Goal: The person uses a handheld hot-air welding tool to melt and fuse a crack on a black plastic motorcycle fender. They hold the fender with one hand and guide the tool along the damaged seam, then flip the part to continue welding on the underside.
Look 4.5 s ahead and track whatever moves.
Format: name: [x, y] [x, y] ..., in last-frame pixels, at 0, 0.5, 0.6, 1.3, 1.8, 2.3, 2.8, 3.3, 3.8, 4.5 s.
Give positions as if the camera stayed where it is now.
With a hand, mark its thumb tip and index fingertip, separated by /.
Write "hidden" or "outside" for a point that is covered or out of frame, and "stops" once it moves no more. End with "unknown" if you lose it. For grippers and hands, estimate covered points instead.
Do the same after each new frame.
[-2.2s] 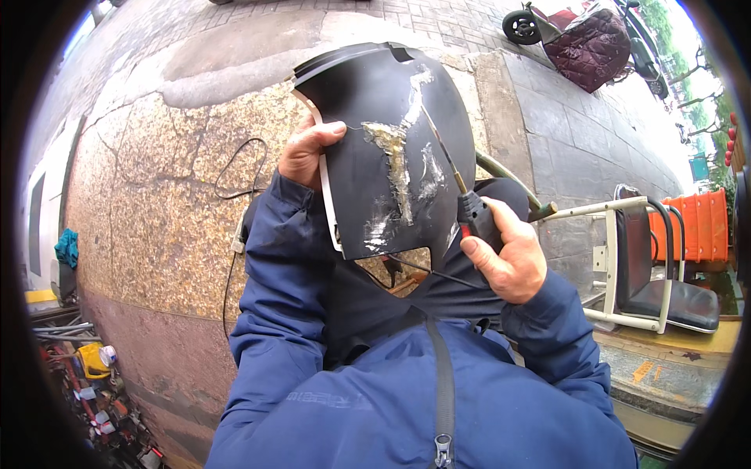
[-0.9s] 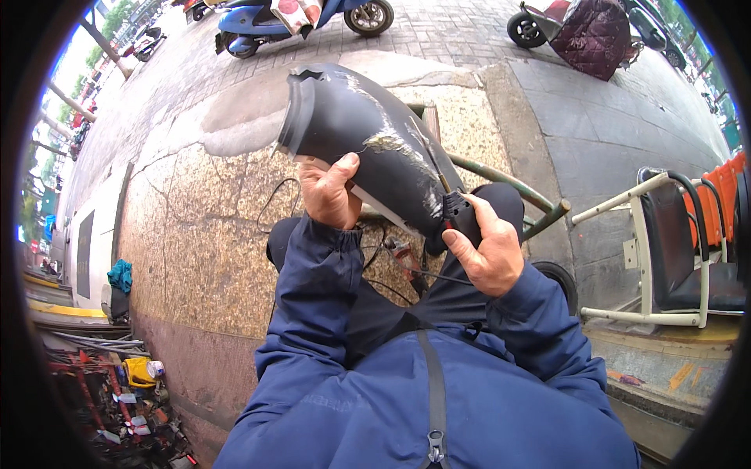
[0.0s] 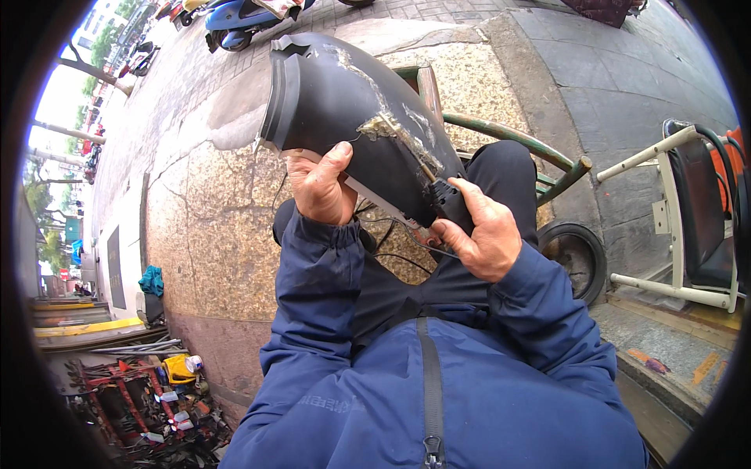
black plastic motorcycle fender: [358, 123] [357, 123] [357, 122] [400, 131] stops
handheld plastic welding tool: [445, 198] [443, 199] [445, 198] [466, 220] [469, 216] [465, 217] [455, 223] [456, 220] stops
left hand: [346, 149]/[326, 111] [341, 144]/[322, 107] [344, 143]/[325, 108] [389, 160]/[376, 133] stops
right hand: [437, 226]/[451, 182] [435, 230]/[451, 180] [438, 228]/[454, 180] [454, 243]/[476, 211] [455, 237]/[479, 212] [451, 239]/[475, 213] [442, 247]/[467, 219] stops

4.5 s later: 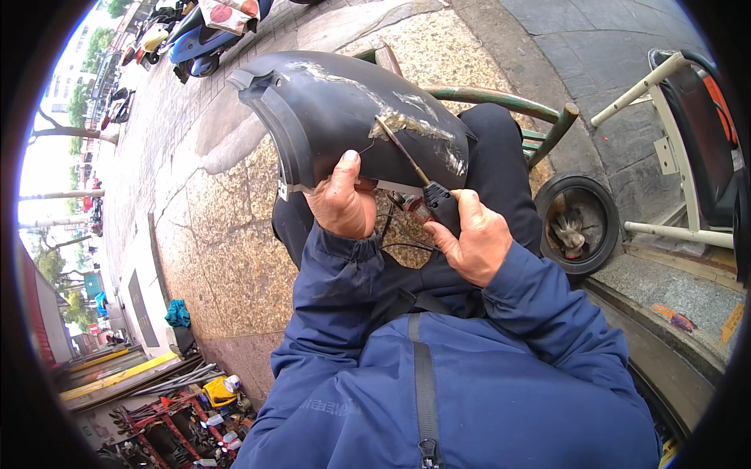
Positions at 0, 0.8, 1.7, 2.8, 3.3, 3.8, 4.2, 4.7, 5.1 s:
black plastic motorcycle fender: [352, 120] [349, 120] [335, 126] [333, 130] [332, 129] [326, 133] [320, 133] stops
handheld plastic welding tool: [439, 199] [451, 184] [428, 172] [422, 169] [417, 166] [415, 168] [407, 166] [390, 158] [386, 159]
left hand: [345, 155]/[331, 134] [341, 155]/[326, 132] [342, 175]/[314, 145] [340, 185]/[313, 153] [341, 187]/[311, 154] [325, 192]/[301, 162] [316, 194]/[287, 165] [315, 199]/[288, 172] [314, 199]/[284, 171]
right hand: [428, 228]/[450, 194] [440, 209]/[462, 182] [423, 197]/[438, 169] [415, 194]/[431, 165] [410, 192]/[427, 163] [410, 192]/[422, 163] [404, 192]/[412, 161] [388, 184]/[397, 155] [384, 185]/[395, 155]

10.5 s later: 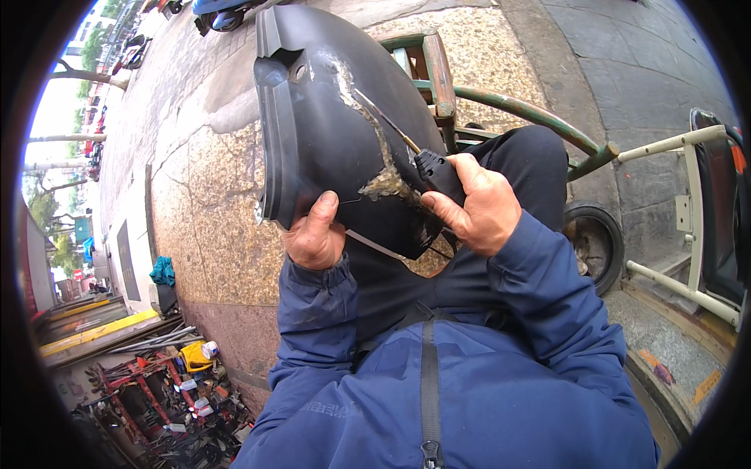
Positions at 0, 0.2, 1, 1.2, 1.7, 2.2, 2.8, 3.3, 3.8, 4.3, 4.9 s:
black plastic motorcycle fender: [346, 127] [340, 126] [303, 131] [302, 130] [290, 127] [288, 123] [288, 123] [291, 123] [296, 125] [308, 124] [335, 125]
handheld plastic welding tool: [434, 169] [430, 165] [406, 125] [403, 121] [394, 107] [385, 109] [385, 106] [389, 110] [390, 113] [398, 163] [412, 196]
left hand: [329, 198]/[295, 155] [318, 198]/[290, 156] [261, 188]/[242, 159] [260, 187]/[242, 158] [249, 178]/[231, 150] [246, 180]/[223, 150] [245, 180]/[222, 147] [243, 178]/[229, 144] [248, 182]/[238, 158] [276, 190]/[262, 169] [308, 201]/[279, 169]
right hand: [427, 198]/[444, 167] [426, 193]/[439, 161] [411, 154]/[407, 114] [407, 149]/[404, 111] [398, 133]/[391, 97] [394, 134]/[381, 96] [395, 133]/[382, 95] [401, 135]/[386, 98] [401, 138]/[386, 100] [399, 196]/[400, 146] [407, 221]/[418, 181]

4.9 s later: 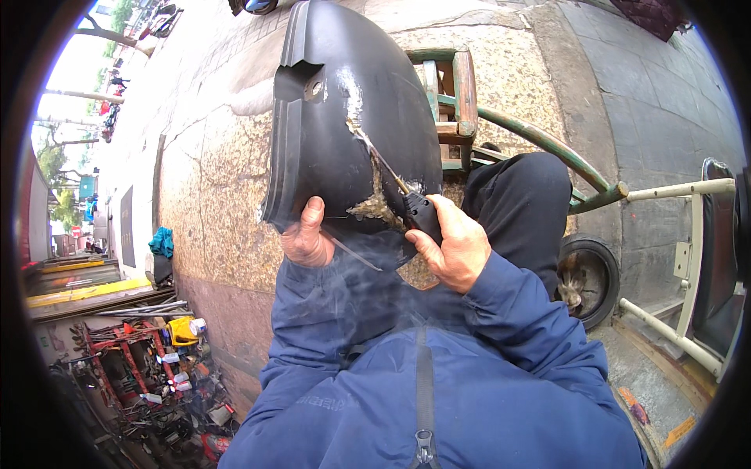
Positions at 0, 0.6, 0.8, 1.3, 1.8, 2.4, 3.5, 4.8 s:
black plastic motorcycle fender: [354, 131] [358, 132] [358, 132] [351, 143] [370, 145] [376, 138] [387, 124] [383, 129]
handheld plastic welding tool: [419, 211] [422, 210] [425, 208] [549, 169] [552, 170] [492, 179] [484, 191] [473, 194]
left hand: [318, 202]/[294, 166] [318, 202]/[295, 166] [318, 201]/[295, 165] [289, 177]/[285, 156] [316, 164]/[317, 145] [353, 183]/[341, 163] [341, 204]/[374, 160] [347, 169]/[370, 146]
right hand: [411, 234]/[427, 198] [416, 232]/[428, 199] [417, 233]/[431, 198] [537, 176]/[536, 178] [542, 174]/[541, 167] [477, 207]/[486, 177] [467, 213]/[478, 190] [463, 216]/[473, 189]

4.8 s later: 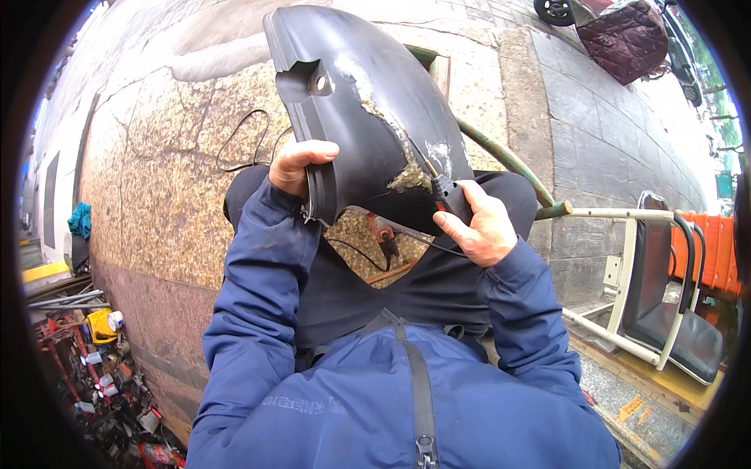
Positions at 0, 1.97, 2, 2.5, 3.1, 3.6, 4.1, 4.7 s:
handheld plastic welding tool: [449, 197] [445, 181] stops
left hand: [317, 153]/[345, 131] [310, 150]/[335, 133] [312, 150]/[334, 135] [316, 148]/[338, 128] [303, 151]/[328, 128] [313, 146]/[325, 141] stops
right hand: [437, 217]/[449, 192] [440, 204]/[441, 176] [440, 204]/[441, 176] [439, 204]/[440, 176] [438, 204]/[440, 178] stops

